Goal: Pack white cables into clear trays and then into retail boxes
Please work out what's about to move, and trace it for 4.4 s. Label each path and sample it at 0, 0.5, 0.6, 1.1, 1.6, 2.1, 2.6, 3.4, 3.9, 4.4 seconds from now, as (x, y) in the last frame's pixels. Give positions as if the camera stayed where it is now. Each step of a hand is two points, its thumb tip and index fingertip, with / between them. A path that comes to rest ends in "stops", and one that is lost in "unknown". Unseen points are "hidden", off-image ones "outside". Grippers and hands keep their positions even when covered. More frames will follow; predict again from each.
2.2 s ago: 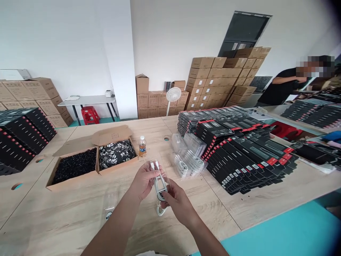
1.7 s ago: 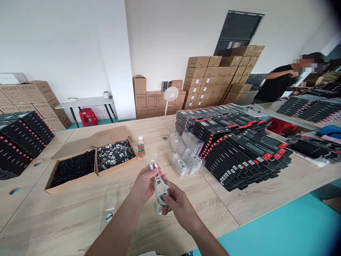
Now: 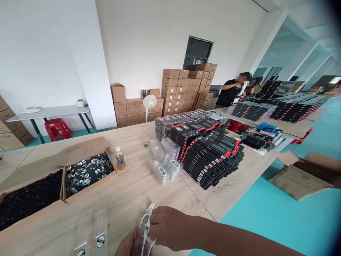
coiled white cable: (145, 235) (137, 253) (136, 241) (132, 180) (133, 202) (136, 206) (131, 202) (130, 211) (129, 202) (137, 195)
clear plastic tray: (136, 247) (138, 249) (135, 239) (131, 178) (133, 197) (135, 200) (131, 199) (129, 207) (128, 198) (136, 192)
right hand: (153, 246)/(153, 239) (148, 231)/(148, 237) (145, 222)/(147, 229) (135, 178)/(139, 188) (133, 176)/(134, 174) (135, 177)/(135, 172) (135, 177)/(134, 169) (131, 206)/(131, 183) (127, 219)/(133, 184) (133, 208)/(142, 178)

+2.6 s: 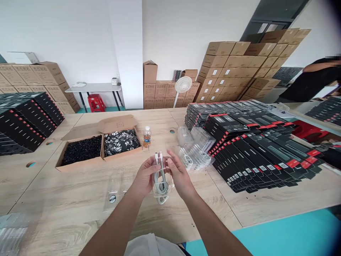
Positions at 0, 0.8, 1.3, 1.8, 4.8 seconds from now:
coiled white cable: (161, 179) (160, 186) (159, 178) (167, 175) hidden
left hand: (162, 167)/(163, 157) (158, 161)/(158, 160) (155, 155)/(153, 157) (167, 165)/(161, 153) unknown
right hand: (169, 158)/(166, 150) (162, 182)/(163, 162) (157, 191)/(164, 164) (164, 185)/(174, 161) unknown

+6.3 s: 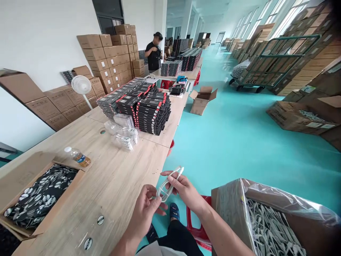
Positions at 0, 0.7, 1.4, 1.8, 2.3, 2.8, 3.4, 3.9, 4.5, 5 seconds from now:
coiled white cable: (168, 186) (148, 188) (137, 183) (135, 184) (131, 188) (133, 184) (131, 189) (130, 186) (133, 179) (131, 183)
clear plastic tray: (97, 214) (97, 214) (97, 214) (97, 214) (97, 214) (97, 214) (96, 212) (112, 197) (124, 190) (132, 195)
left hand: (160, 196)/(159, 190) (130, 201)/(132, 226) (123, 186)/(125, 207) (124, 184)/(128, 203) (124, 186)/(128, 202) (120, 190)/(124, 207) (110, 228)/(111, 223) (116, 207)/(122, 203) (107, 186)/(92, 182) (116, 185)/(120, 184)
right hand: (168, 174)/(160, 174) (148, 176)/(144, 182) (138, 180)/(136, 189) (134, 178)/(136, 180) (129, 180)/(131, 187) (125, 185)/(123, 180) (121, 185)/(124, 188) (122, 185)/(124, 188) (125, 186)/(129, 186) (125, 185)/(131, 192)

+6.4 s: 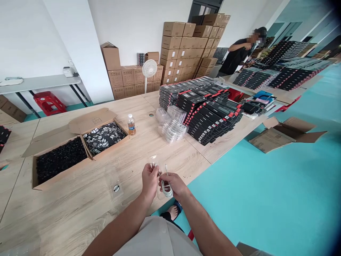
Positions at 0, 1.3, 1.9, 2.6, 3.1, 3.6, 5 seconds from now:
coiled white cable: (166, 185) (166, 176) (165, 182) (161, 175) (160, 179) (161, 190) (160, 168)
clear plastic tray: (160, 179) (162, 170) (162, 175) (160, 173) (159, 178) (162, 188) (159, 166)
left hand: (159, 164)/(156, 169) (162, 161)/(157, 159) (167, 161)/(161, 163) (156, 155)/(154, 159) (156, 160)/(153, 165) (163, 169)/(159, 172) (157, 200)/(156, 186)
right hand: (160, 176)/(161, 180) (166, 166)/(164, 167) (168, 169)/(168, 175) (169, 179)/(170, 169) (165, 182)/(166, 175) (162, 181)/(161, 178) unknown

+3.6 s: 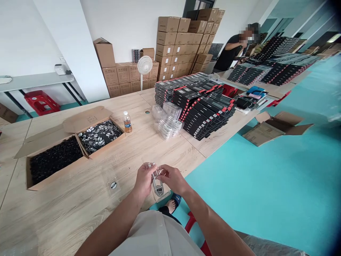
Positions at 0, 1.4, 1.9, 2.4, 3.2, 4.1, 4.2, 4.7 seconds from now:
coiled white cable: (158, 184) (156, 163) stops
clear plastic tray: (158, 183) (156, 161) stops
coiled white cable: hidden hidden hidden outside outside outside outside (187, 196)
left hand: (158, 163)/(155, 167) (154, 194)/(153, 181) (154, 199)/(152, 190) (184, 250)/(176, 240) outside outside outside (185, 209)/(181, 215)

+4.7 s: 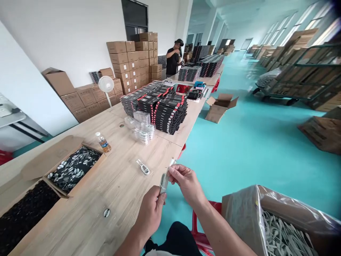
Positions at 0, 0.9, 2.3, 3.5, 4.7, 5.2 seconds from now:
clear plastic tray: (104, 207) (104, 207) hidden (145, 166) (142, 167) (141, 166)
coiled white cable: (165, 181) (152, 157) (144, 164) (147, 160) (144, 168) (141, 164)
left hand: (166, 191)/(166, 199) (148, 156)/(150, 164) unknown
right hand: (172, 165)/(172, 171) (157, 150)/(155, 149) (139, 158)/(139, 164) (146, 156)/(148, 162) (138, 163)/(140, 166) (139, 163)/(140, 164)

